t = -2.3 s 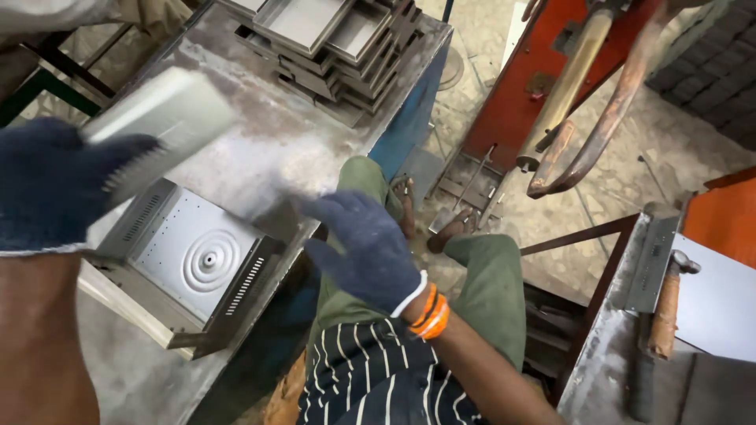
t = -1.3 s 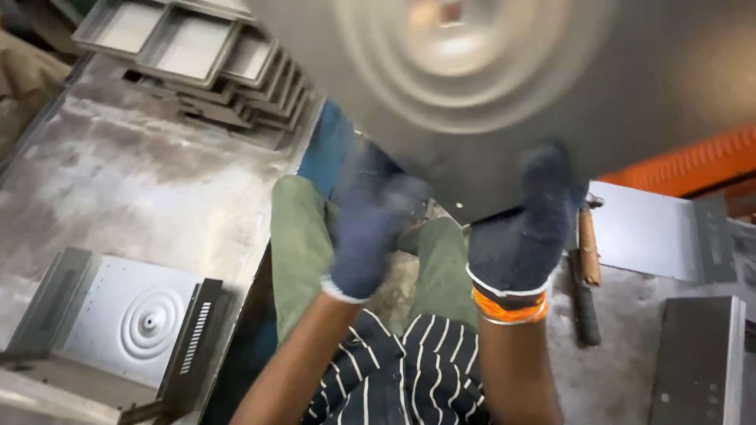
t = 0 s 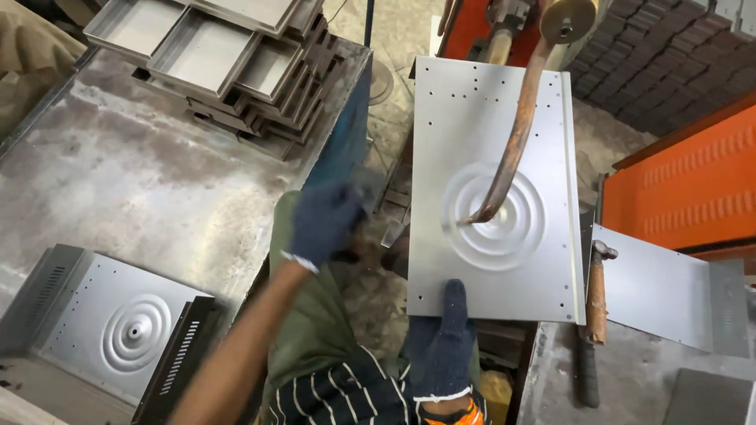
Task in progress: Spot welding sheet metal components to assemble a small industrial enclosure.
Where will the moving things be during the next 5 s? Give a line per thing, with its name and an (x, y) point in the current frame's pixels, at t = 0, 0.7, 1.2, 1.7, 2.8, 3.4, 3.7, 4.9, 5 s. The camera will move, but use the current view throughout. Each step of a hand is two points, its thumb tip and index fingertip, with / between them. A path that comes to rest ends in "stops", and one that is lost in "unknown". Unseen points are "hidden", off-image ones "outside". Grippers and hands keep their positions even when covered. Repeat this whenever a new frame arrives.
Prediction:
steel panel with embossed rings and vented flanges: (494, 195) (496, 209) (500, 200) (497, 195) (497, 166) (489, 176) (480, 176) (483, 187) (481, 185)
narrow steel side tray with holes: (242, 9) (205, 0) (211, 69) (329, 164) (371, 194) (370, 217) (366, 221) (382, 218) (385, 210)
left hand: (361, 191)/(357, 198) (219, 69)/(197, 9) (229, 54)/(219, 68) (307, 130)/(321, 131) (348, 226)/(362, 229) (326, 249)/(344, 252) (321, 254)/(340, 258) (360, 193)/(389, 200) (363, 183)/(392, 197)
right hand: (456, 287)/(451, 268) (463, 291)/(464, 278) (459, 293)/(458, 281) (467, 282)/(452, 260) (463, 265)/(473, 248) (460, 274)/(480, 255) (459, 277)/(470, 257) (467, 287)/(472, 269) (467, 285)/(474, 265)

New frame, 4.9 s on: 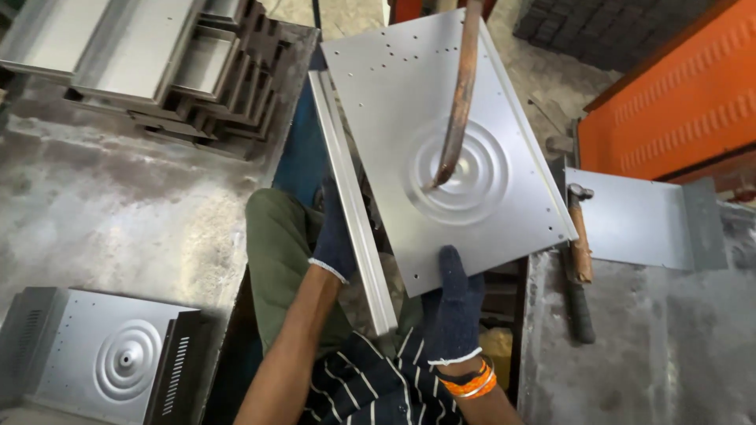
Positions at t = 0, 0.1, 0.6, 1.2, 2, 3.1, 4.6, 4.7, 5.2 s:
steel panel with embossed rings and vented flanges: (446, 151) (444, 150) (434, 139) (443, 143) (455, 147) (494, 92) (428, 147) (428, 148) (488, 154)
narrow steel side tray with holes: (352, 201) (351, 192) (346, 153) (357, 155) (367, 135) (406, 92) (371, 212) (372, 215) (453, 241)
left hand: (328, 180)/(359, 183) (328, 169)/(361, 179) (327, 138)/(360, 133) (396, 207)/(361, 161) (389, 182)/(377, 134) (424, 119)/(409, 74) (399, 213)/(323, 190) (330, 161)/(272, 145) (372, 145)/(365, 111)
right hand: (446, 254)/(449, 236) (445, 252)/(450, 232) (420, 262)/(432, 234) (438, 246)/(460, 223) (564, 227)/(546, 208) (582, 163)/(565, 153) (507, 216)/(511, 184) (508, 221)/(514, 187) (590, 231)/(582, 219)

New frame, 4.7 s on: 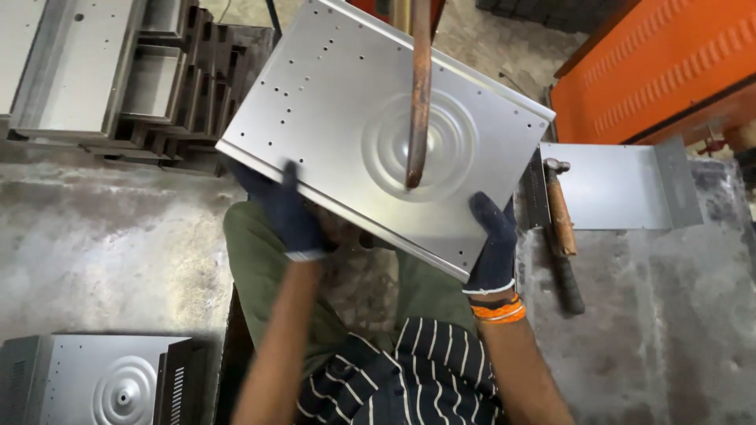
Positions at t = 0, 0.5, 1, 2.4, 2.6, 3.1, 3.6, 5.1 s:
steel panel with embossed rings and vented flanges: (390, 136) (454, 133) (508, 135) (524, 113) (495, 112) (468, 110) (432, 103) (315, 97)
narrow steel side tray with holes: (343, 213) (432, 225) (485, 229) (521, 207) (489, 206) (468, 203) (422, 196) (308, 194)
left hand: (294, 163)/(233, 155) (331, 142)/(320, 107) (379, 156)/(367, 118) (447, 207)/(386, 140) (408, 207)/(367, 129) (391, 207)/(350, 141) (337, 200)/(315, 148) (205, 176)/(189, 167)
right hand: (476, 200)/(480, 164) (569, 196)/(560, 184) (619, 194)/(611, 185) (649, 144)/(636, 138) (614, 142)/(606, 135) (583, 146)/(580, 133) (547, 147)/(549, 133) (442, 134)/(426, 119)

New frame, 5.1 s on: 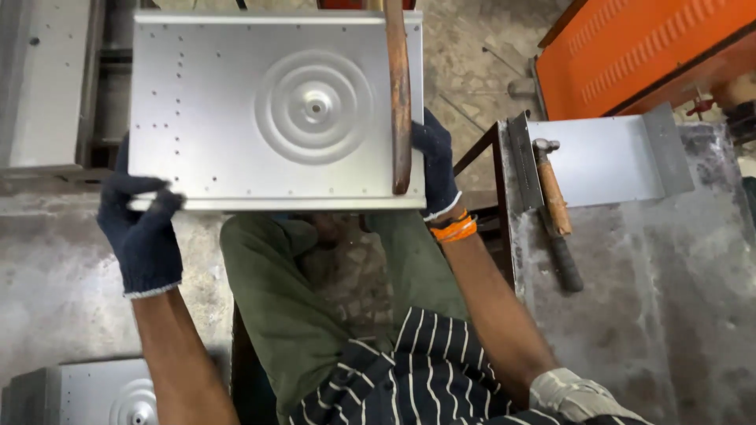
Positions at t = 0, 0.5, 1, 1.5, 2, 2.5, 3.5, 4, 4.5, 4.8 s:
steel panel with embossed rings and vented flanges: (278, 109) (348, 123) (424, 149) (399, 171) (425, 168) (430, 168) (436, 173) (429, 148) (432, 158) (435, 175)
narrow steel side tray with holes: (281, 207) (348, 216) (401, 229) (321, 183) (345, 182) (352, 186) (360, 195) (349, 159) (355, 173) (351, 188)
left hand: (173, 199)/(155, 192) (183, 202)/(190, 167) (311, 185)/(312, 188) (328, 152)/(322, 137) (329, 123)/(339, 132) (327, 126)/(340, 132) (337, 132)/(345, 139) (326, 101)/(341, 110) (335, 114)/(346, 118) (330, 123)/(344, 136)
right hand: (412, 133)/(395, 119) (470, 144)/(448, 119) (486, 200)/(484, 182) (407, 147)/(408, 116) (382, 125)/(420, 148) (387, 128)/(428, 147) (393, 130)/(430, 151) (390, 109)/(422, 123) (390, 120)/(426, 137) (393, 128)/(429, 150)

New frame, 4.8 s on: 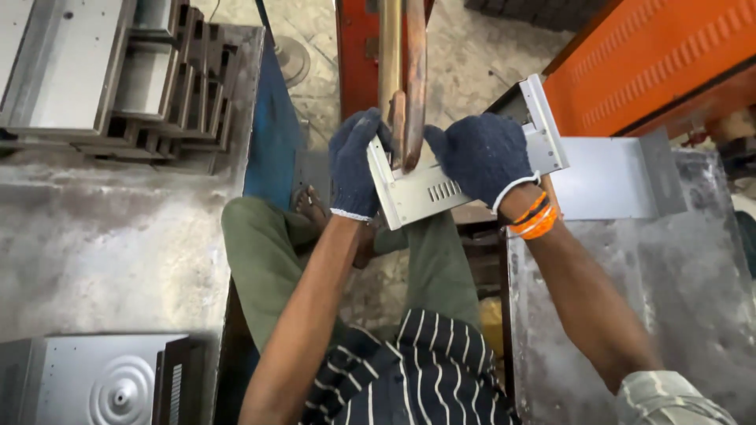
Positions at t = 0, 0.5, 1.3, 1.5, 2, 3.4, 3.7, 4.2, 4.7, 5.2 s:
steel panel with embossed rings and vented flanges: (467, 177) (432, 182) (384, 188) (369, 135) (364, 120) (372, 92) (368, 96) (361, 125) (496, 247) (712, 314)
narrow steel side tray with holes: (383, 183) (416, 271) (451, 207) (434, 178) (432, 163) (446, 119) (441, 127) (435, 161) (561, 232) (742, 370)
left hand: (370, 117)/(382, 131) (257, 244)/(288, 229) (396, 162)/(360, 183) (391, 135)/(359, 151) (383, 123)/(356, 141) (393, 89)/(364, 105) (397, 104)/(372, 115) (386, 132)/(363, 147) (454, 192)/(427, 231) (660, 306)/(656, 283)
right hand: (431, 128)/(462, 153) (556, 212)/(543, 231) (446, 149)/(424, 145) (426, 138)/(423, 130) (424, 127)/(425, 111) (422, 93)/(422, 79) (426, 100)/(422, 92) (415, 121)/(409, 116) (506, 168)/(483, 179) outside

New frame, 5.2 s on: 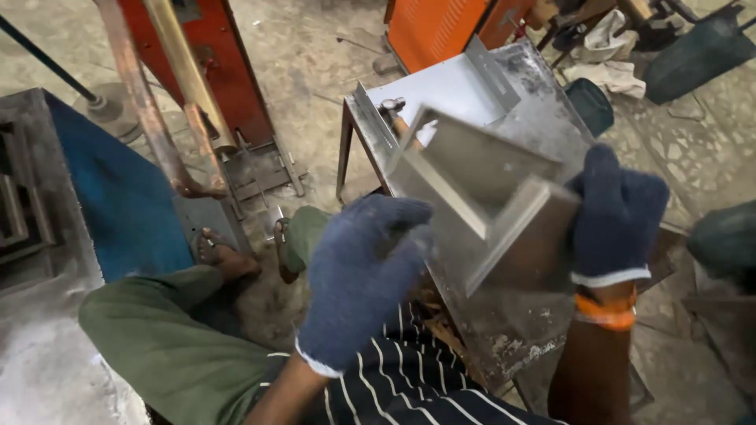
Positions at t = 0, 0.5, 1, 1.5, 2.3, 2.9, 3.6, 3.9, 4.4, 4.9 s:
steel panel with embossed rings and vented flanges: (484, 213) (553, 191) (520, 184) stops
narrow steel side tray with holes: (537, 242) (505, 191) (499, 205) stops
steel panel with embossed rings and vented flanges: outside outside outside outside outside hidden (117, 184) (68, 196) (99, 185) (45, 184)
left hand: (430, 233)/(427, 211) (398, 209)/(407, 203) (221, 264)/(237, 262) outside outside (81, 320)/(80, 268) (285, 251)/(288, 227) (254, 259)/(253, 239) (31, 244)/outside outside
right hand: (597, 174)/(584, 180) (485, 144)/(510, 157) (432, 144)/(440, 137) (163, 384)/(138, 364) outside (190, 203)/(237, 161) (309, 231)/(291, 217) (273, 243)/(263, 235) (262, 262)/(271, 236) (248, 249)/(240, 235)

